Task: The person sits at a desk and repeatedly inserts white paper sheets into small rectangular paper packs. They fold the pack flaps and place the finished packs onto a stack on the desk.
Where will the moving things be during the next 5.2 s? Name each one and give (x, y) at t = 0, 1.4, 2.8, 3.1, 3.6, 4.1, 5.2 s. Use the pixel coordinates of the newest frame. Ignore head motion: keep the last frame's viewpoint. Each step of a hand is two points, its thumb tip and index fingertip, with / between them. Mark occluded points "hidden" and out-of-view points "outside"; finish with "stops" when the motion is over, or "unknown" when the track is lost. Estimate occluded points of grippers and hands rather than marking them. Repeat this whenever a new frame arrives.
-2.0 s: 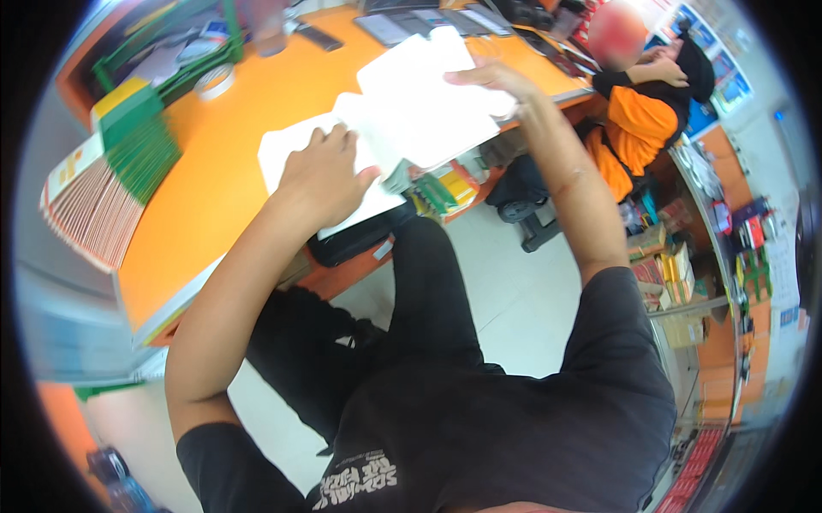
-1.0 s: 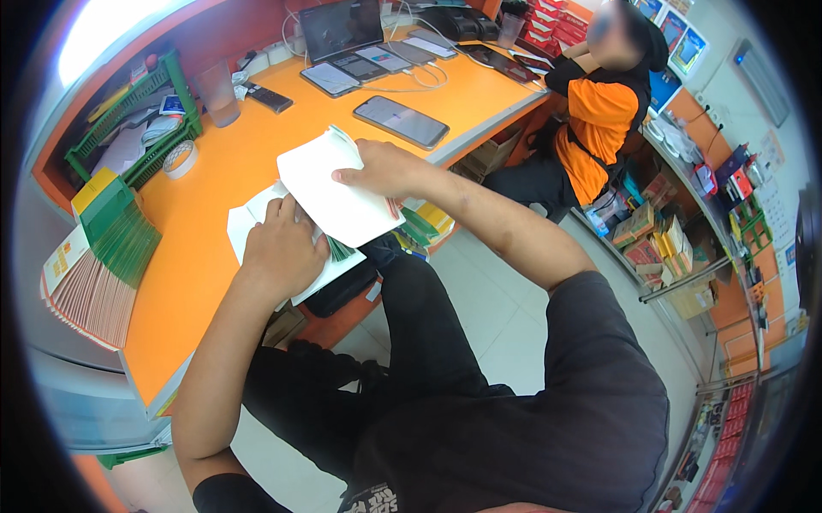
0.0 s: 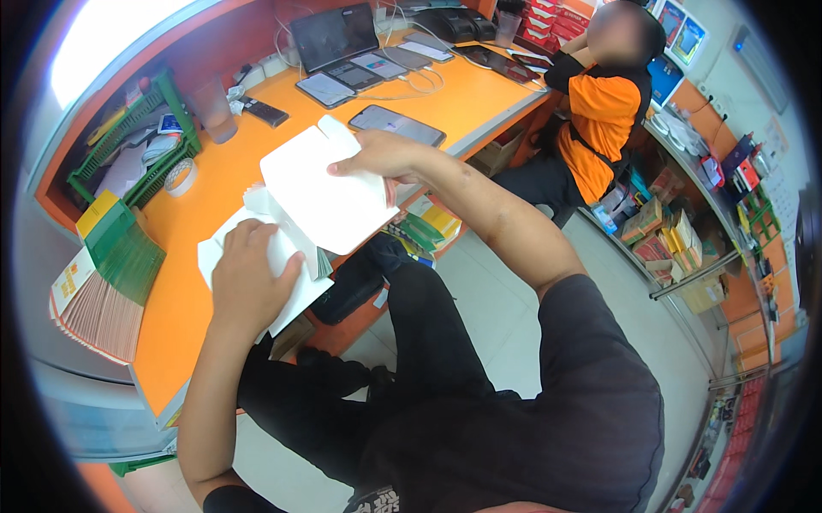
stack of flat white carton blanks: (298, 228) (255, 194) stops
single green, yellow and orange carton blank: hidden (243, 222) (224, 219) (224, 170) (201, 108) (396, 349) (355, 360)
left hand: (293, 261)/(273, 231) (215, 244)/(213, 254) (223, 246)/(204, 229) (172, 219)/(163, 208) (108, 233)/(92, 213) (356, 364)/(323, 352) (333, 365)/(335, 352)
right hand: (331, 174)/(332, 167) (231, 228)/(234, 217) (217, 212)/(214, 211) (212, 167)/(208, 163) (178, 177)/(168, 164) (423, 368)/(426, 367) (351, 361)/(347, 355)

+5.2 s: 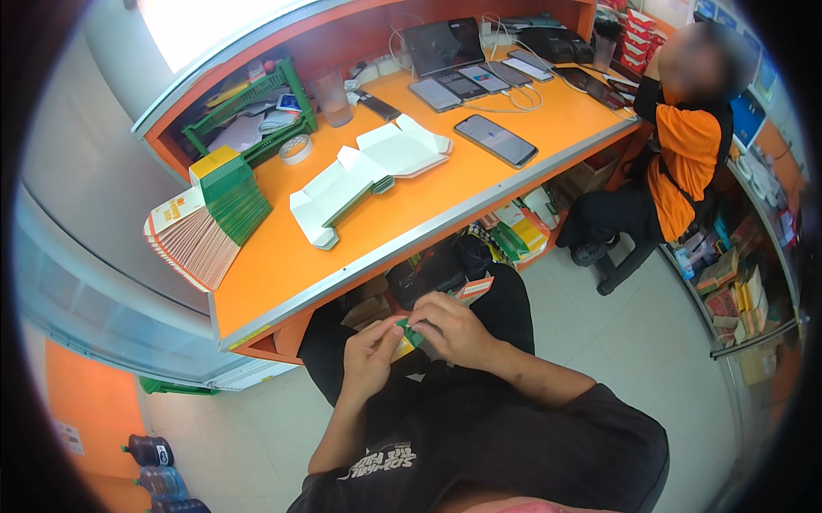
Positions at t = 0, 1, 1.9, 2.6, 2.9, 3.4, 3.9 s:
single green, yellow and orange carton blank: (421, 328) (416, 334) (413, 350) (411, 303) (405, 307) (402, 310) (395, 303)
left hand: (401, 328)/(406, 319) (390, 327)/(393, 328) (391, 337)/(393, 334) (396, 309)/(397, 304) (388, 303)/(382, 296) (392, 306)/(389, 300) (401, 309)/(401, 302)
right hand: (418, 328)/(416, 321) (406, 329)/(409, 321) (403, 336)/(402, 338) (413, 333)/(419, 310) (414, 303)/(410, 294) (415, 293)/(409, 293) (411, 299)/(407, 296)

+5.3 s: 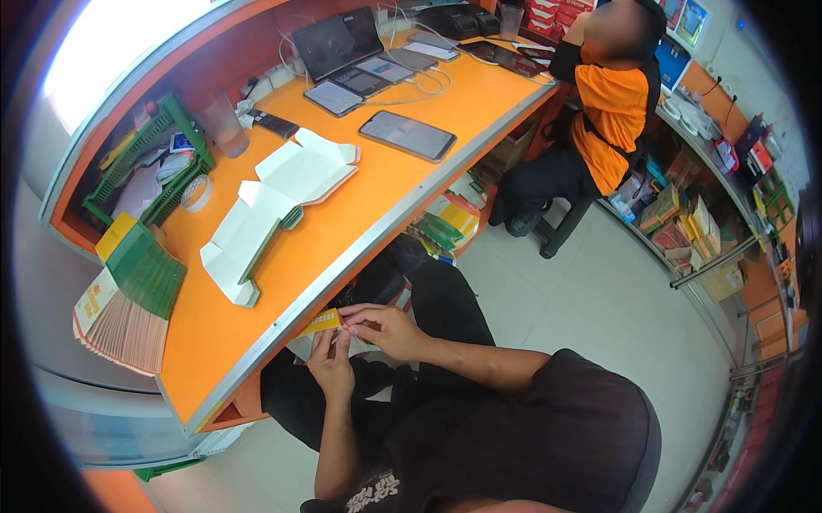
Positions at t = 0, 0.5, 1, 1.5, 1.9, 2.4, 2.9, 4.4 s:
single green, yellow and orange carton blank: (334, 328) (340, 323) (361, 322) (358, 319) (355, 330) (356, 342) (354, 345) (359, 333)
left hand: (344, 332)/(340, 323) (326, 320)/(321, 314) (348, 312)/(339, 303) (377, 332)/(370, 322) (365, 330)/(360, 323) (359, 325)/(358, 319) (360, 327)/(355, 318) (350, 332)/(366, 324)
right hand: (354, 329)/(347, 327) (350, 342)/(349, 321) (359, 317)/(367, 310) (372, 310)/(373, 311) (373, 316)/(374, 312) (364, 317)/(363, 310) (363, 326)/(359, 321) (378, 343)/(366, 322)

